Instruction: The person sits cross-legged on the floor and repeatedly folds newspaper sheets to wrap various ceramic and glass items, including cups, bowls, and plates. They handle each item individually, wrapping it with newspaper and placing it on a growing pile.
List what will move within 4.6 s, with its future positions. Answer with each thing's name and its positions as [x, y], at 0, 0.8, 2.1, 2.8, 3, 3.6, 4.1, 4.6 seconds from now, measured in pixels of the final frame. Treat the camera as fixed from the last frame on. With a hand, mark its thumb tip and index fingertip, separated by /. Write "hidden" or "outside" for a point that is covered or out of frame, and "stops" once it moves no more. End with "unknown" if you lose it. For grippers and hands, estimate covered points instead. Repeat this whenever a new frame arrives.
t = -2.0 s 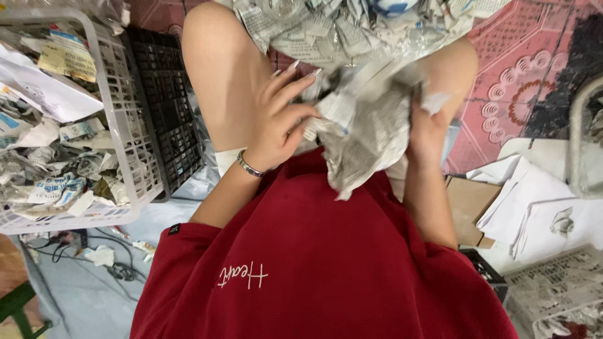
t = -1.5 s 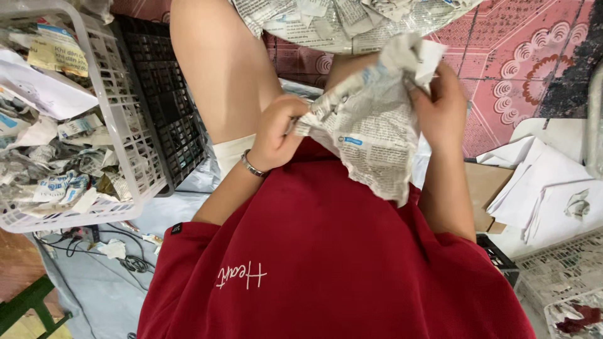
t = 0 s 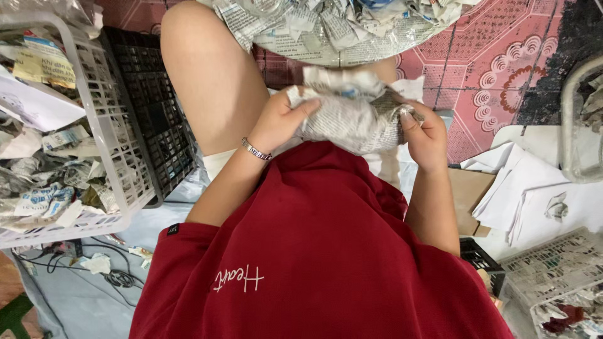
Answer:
newspaper sheet with blue headline: [351, 113] [333, 116] [340, 71] [339, 84] [340, 89] [333, 113] [328, 127] [338, 110]
left hand: [316, 102]/[321, 96] [295, 92]/[293, 86] [275, 101]/[272, 79] [255, 95]/[244, 60] [319, 124]/[273, 68] [339, 126]/[342, 83] [291, 126]/[313, 105] [324, 150]/[318, 85]
right hand: [404, 115]/[399, 108] [383, 122]/[383, 113] [384, 107]/[383, 96] [429, 105]/[412, 97] [420, 97]/[403, 102] [352, 167]/[366, 116] [376, 156]/[374, 140] [382, 121]/[385, 108]

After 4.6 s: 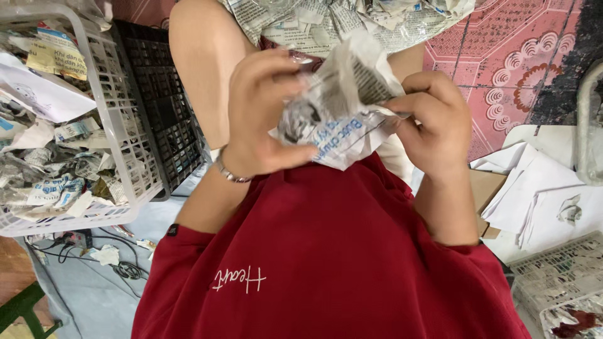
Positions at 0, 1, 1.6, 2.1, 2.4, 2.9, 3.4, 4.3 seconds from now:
newspaper sheet with blue headline: [341, 105] [355, 117] [355, 87] [369, 81] [378, 87] [358, 95] [348, 138] [350, 120]
left hand: [325, 147]/[319, 79] [318, 112]/[319, 102] [320, 83]/[324, 72] [324, 123]/[322, 67] [322, 140]/[323, 77] [324, 98]/[333, 78] [312, 110]/[323, 108] [326, 119]/[324, 77]
right hand: [386, 116]/[390, 104] [398, 112]/[414, 86] [379, 118]/[376, 88] [391, 89]/[399, 67] [401, 83]/[416, 60] [380, 114]/[385, 77] [391, 119]/[397, 121] [409, 107]/[400, 98]

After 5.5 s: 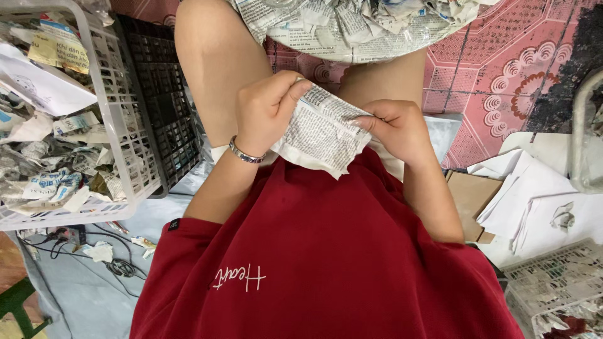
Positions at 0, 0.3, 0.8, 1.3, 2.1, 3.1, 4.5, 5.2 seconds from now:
newspaper sheet with blue headline: [322, 130] [340, 112] [336, 120] [348, 107] [339, 113] [323, 118] [263, 7] outside
left hand: [309, 83]/[305, 80] [315, 112]/[310, 84] [314, 115]/[326, 101] [320, 110]/[325, 86] [324, 111]/[326, 79] [307, 117]/[299, 118] [255, 11]/[250, 1] [255, 21]/outside
right hand: [355, 121]/[355, 117] [378, 105]/[377, 102] [364, 132]/[358, 113] [372, 115]/[371, 102] [364, 130]/[355, 128] [334, 105]/[330, 98] [289, 24]/[297, 15] outside

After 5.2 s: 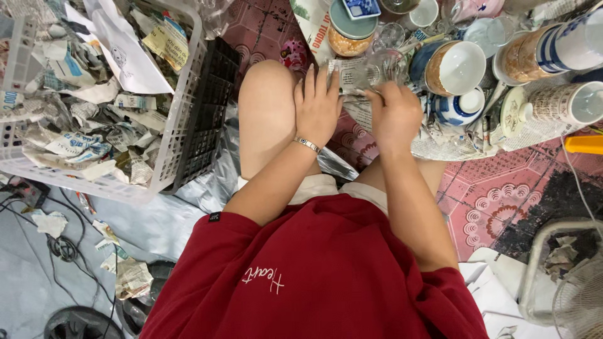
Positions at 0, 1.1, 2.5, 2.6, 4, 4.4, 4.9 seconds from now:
newspaper sheet with blue headline: [349, 77] [349, 96] hidden hidden hidden hidden hidden
left hand: [340, 97]/[335, 70] [348, 121]/[340, 81] [340, 83]/[336, 74] [340, 81]/[337, 73] [338, 61]/[340, 58] [338, 62]/[338, 60] [337, 63]/[337, 62]
right hand: [367, 91]/[381, 93] [364, 97]/[379, 96] [431, 76]/[453, 50] [444, 72]/[465, 43] outside outside outside

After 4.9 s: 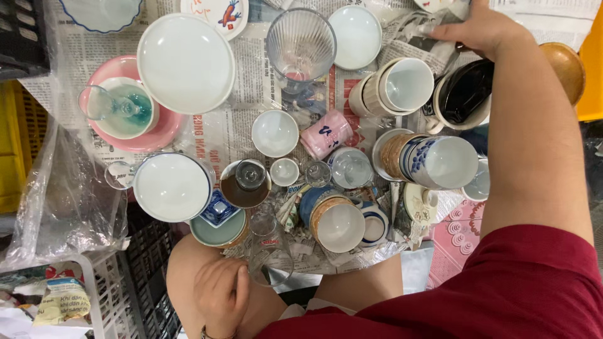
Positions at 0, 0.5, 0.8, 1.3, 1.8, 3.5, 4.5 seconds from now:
crumpled newspaper wrapper with photo: [421, 36] [429, 32] [403, 100] [319, 321] [277, 286] [235, 302] [249, 296]
left hand: [243, 266]/[243, 265] [244, 268]/[244, 268] [242, 271]/[242, 272] [271, 323]/[306, 284] [299, 305]/[327, 289] [245, 307]/[259, 273] [262, 310]/[265, 291]
right hand: [432, 35]/[458, 2] [444, 29]/[441, 23] [489, 67]/[489, 51] outside outside [528, 59]/[541, 61] [524, 157]/[550, 151]

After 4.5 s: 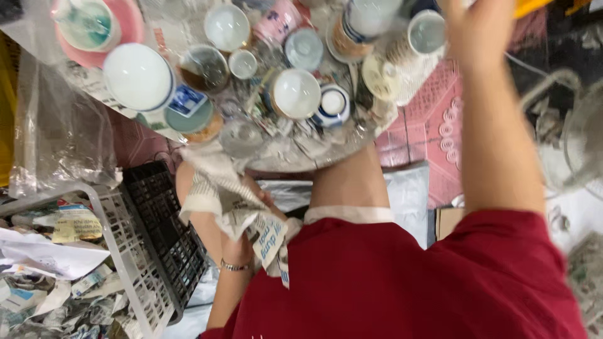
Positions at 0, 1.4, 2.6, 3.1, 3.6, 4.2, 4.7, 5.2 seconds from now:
crumpled newspaper wrapper with photo: [236, 205] [318, 230] [363, 252] [357, 257] [361, 248] [358, 259] [345, 263] [345, 199]
left hand: [248, 215]/[250, 203] [288, 243]/[281, 190] [343, 265]/[326, 224] [332, 262]/[327, 246] [348, 274]/[330, 244] [345, 257]/[341, 250] [335, 264]/[340, 268] [283, 252]/[262, 201]
right hand: [449, 3]/outside [377, 294]/[336, 237] [391, 224]/[381, 215] [403, 230]/[388, 219] [403, 231]/[391, 224] [398, 232]/[388, 223] [384, 223]/[382, 215] [394, 182]/[390, 168]

